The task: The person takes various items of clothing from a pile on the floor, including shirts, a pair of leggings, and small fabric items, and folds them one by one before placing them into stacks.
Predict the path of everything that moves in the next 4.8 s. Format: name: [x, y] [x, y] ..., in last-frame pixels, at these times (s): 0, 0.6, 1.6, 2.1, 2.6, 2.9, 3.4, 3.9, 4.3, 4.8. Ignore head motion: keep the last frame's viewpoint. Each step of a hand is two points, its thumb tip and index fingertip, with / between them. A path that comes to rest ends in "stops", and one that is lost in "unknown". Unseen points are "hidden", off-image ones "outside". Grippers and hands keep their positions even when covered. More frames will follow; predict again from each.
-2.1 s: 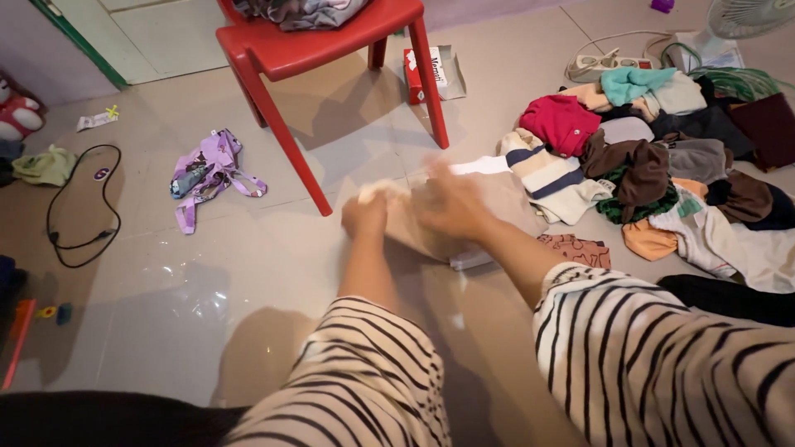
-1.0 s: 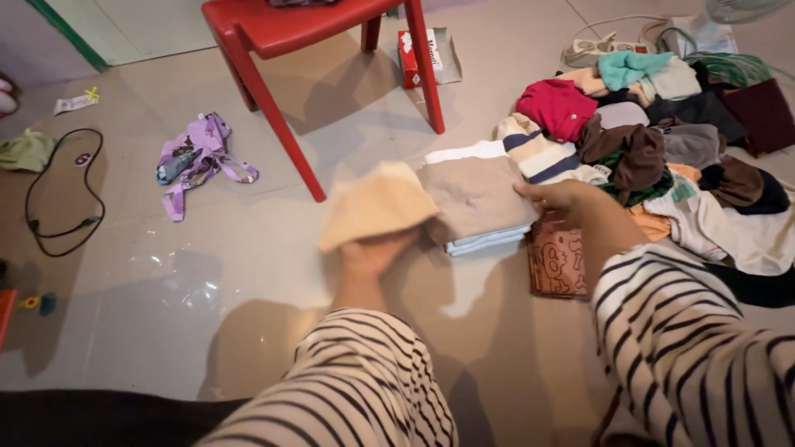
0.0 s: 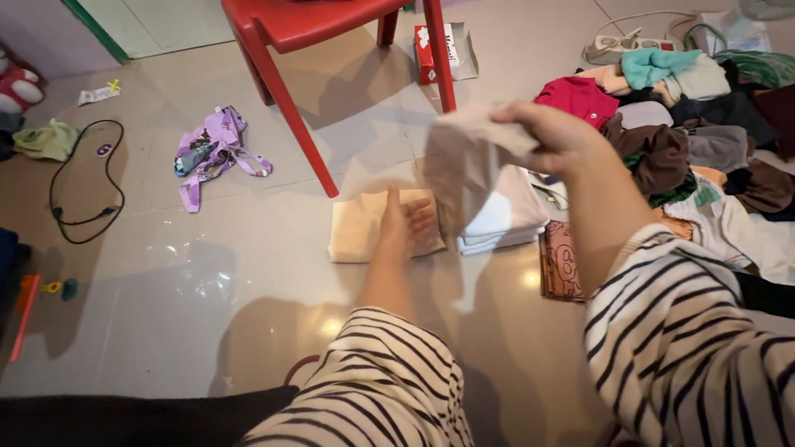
beige folded cloth: [470, 159] [376, 170] [392, 208] [371, 212] stops
brown crumpled cloth: [653, 153] [653, 153] [653, 153] [652, 137] [601, 164] [590, 165] stops
maroon cloth: [779, 119] [779, 119] [779, 119] [779, 119] [779, 119] [779, 119] [783, 101] outside outside [484, 89]
left hand: [391, 188]/[423, 200] [332, 170]/[333, 171] [402, 219]/[372, 193] [476, 160]/[446, 127] [544, 186]/[518, 140] [550, 191]/[516, 139] [534, 188]/[507, 137] [522, 193]/[501, 143] [534, 190]/[508, 143] [455, 78]/[463, 85]
right hand: [499, 113]/[492, 116] [430, 161]/[421, 158] [407, 225]/[410, 208] [658, 154]/[670, 147] [578, 166]/[573, 183] [670, 121]/[657, 141] [777, 136]/[763, 142] outside outside [501, 40]/[480, 49]

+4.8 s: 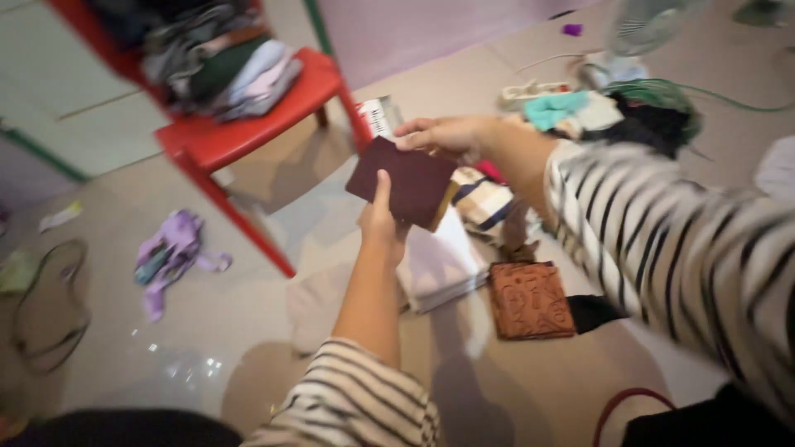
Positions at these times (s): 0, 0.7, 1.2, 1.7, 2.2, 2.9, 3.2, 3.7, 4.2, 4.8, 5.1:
maroon cloth: [404, 181] [332, 301] [337, 304] [334, 309] [333, 317] [329, 276] [262, 314] [328, 320] [283, 383] stops
mustard yellow cloth: [443, 206] hidden hidden hidden [335, 286] [330, 270] [194, 251] [228, 259] [331, 275] [364, 297] [362, 296]
left hand: [374, 178]/[391, 175] [326, 291]/[302, 293] [335, 302]/[320, 303] [342, 312]/[325, 311] [343, 298]/[334, 292] [286, 277]/[282, 283] [141, 267]/[139, 271] [155, 270]/[160, 273] [272, 253]/[294, 244] [326, 293]/[316, 289] [311, 291]/[315, 294]
right hand: [406, 141]/[396, 144] [370, 274]/[384, 242] [378, 285]/[396, 273] [378, 295]/[386, 274] [355, 298]/[356, 275] [353, 218]/[367, 210] [323, 226]/[322, 224] [385, 288]/[387, 249] [331, 250]/[326, 246] [383, 281]/[383, 254] [381, 289]/[391, 256]

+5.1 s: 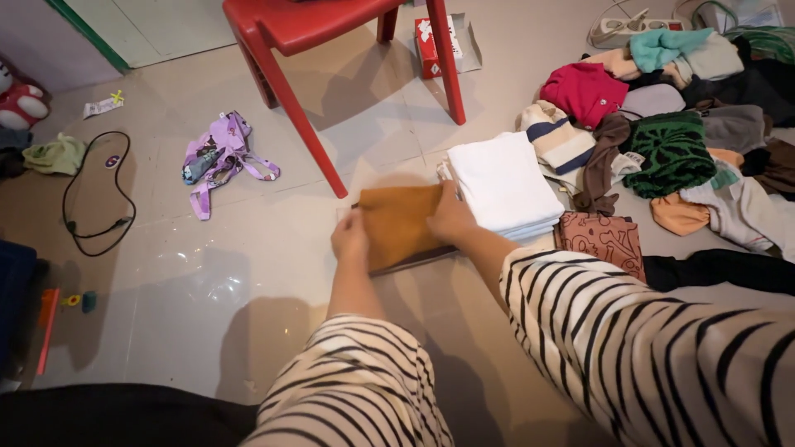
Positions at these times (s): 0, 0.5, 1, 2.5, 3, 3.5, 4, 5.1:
mustard yellow cloth: [400, 225] [404, 182] [492, 78] [492, 78] [492, 78] hidden hidden hidden
black flat fabric piece: hidden hidden hidden outside [499, 127] [504, 83] [493, 76] [493, 76]
left hand: [358, 209]/[359, 214] [354, 174]/[349, 175] [515, 159]/[504, 137] [522, 145]/[496, 128] [475, 102]/[471, 99] [481, 142]/[465, 128] [527, 154]/[508, 119] [525, 161]/[508, 124]
right hand: [432, 216]/[445, 184] [433, 165]/[445, 167] [576, 70]/[591, 68] outside [531, 80]/[527, 66] [568, 66]/[566, 67] [730, 110]/[724, 117] outside/[706, 8]

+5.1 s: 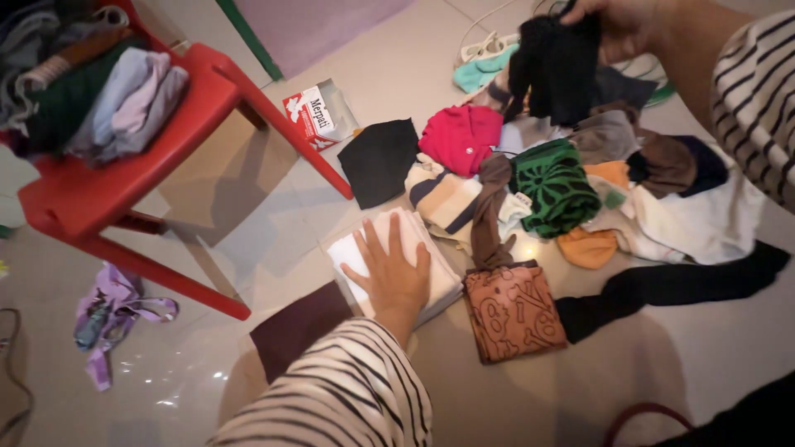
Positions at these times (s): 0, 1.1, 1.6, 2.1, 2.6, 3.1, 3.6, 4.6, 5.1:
black garment: [555, 68] [414, 189] [471, 157] [466, 119] [418, 202] [365, 248] [381, 216] [344, 234] [389, 218]
left hand: [422, 248]/[393, 215] [342, 187]/[367, 192] [376, 185]/[391, 182] [374, 217]/[350, 215] [389, 167]/[389, 166] [318, 214]/[331, 208] [355, 208]/[369, 200] [239, 231]/[282, 211] [324, 220]/[357, 208]
right hand: [562, 25]/[550, 42] [410, 134]/[417, 138] [457, 99]/[479, 85] [449, 48]/[461, 60] [391, 123]/[408, 115] [325, 209]/[336, 207] [387, 178]/[375, 179] [403, 202]/[372, 207] [416, 174]/[387, 170]

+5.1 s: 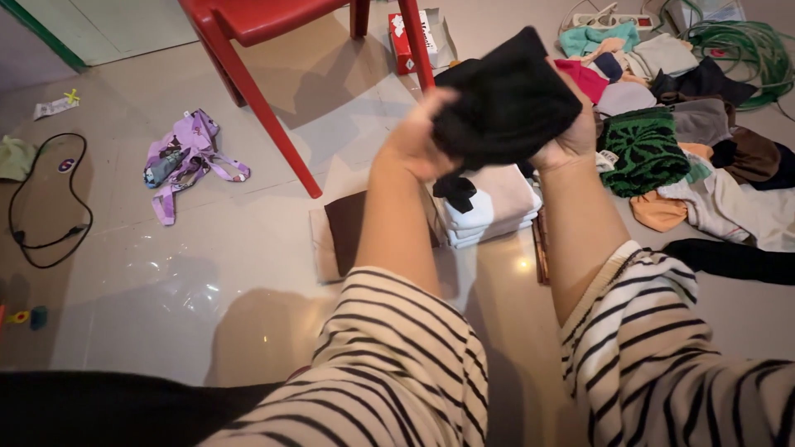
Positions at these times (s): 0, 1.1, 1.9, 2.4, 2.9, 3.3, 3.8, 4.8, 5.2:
black garment: [507, 106] [457, 94] [448, 116] [424, 108] [398, 99] [361, 106] [325, 135] [380, 239] [381, 241]
left hand: [453, 89]/[477, 92] [350, 59]/[368, 79] [458, 74]/[446, 25] unknown
right hand: [550, 67]/[525, 58] [549, 32]/[533, 15] [454, 12]/[454, 16] unknown

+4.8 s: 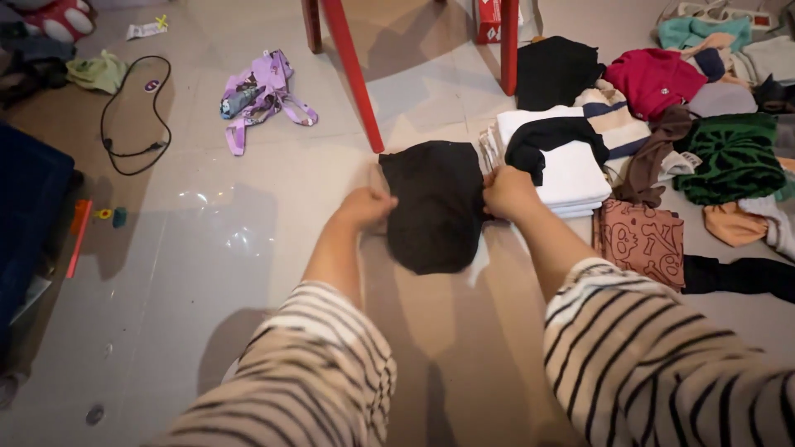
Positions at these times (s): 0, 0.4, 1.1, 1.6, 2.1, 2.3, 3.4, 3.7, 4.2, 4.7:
maroon cloth: [520, 164] [520, 164] [520, 164] [520, 164] [520, 164] [442, 202] [538, 85] [472, 108] [431, 206] [448, 201]
black garment: [434, 206] [433, 209] [434, 147] [436, 188] [433, 177] [380, 116] [441, 181] [427, 185] hidden hidden
left hand: [395, 206]/[389, 209] [400, 184]/[394, 192] [386, 169]/[383, 155] [402, 187]/[381, 189] [405, 152]/[404, 153] [362, 94]/[367, 90] [393, 166]/[410, 164] [384, 174]/[382, 170] [375, 175]/[375, 188] [421, 175]/[416, 150]
right hand: [482, 193]/[486, 193] [472, 185]/[483, 185] [493, 170]/[482, 156] [483, 196]/[489, 192] [473, 198]/[486, 188] [464, 193]/[490, 181] [555, 53]/[559, 26] [489, 85]/[483, 52] [461, 179]/[457, 170] [435, 185]/[437, 152]

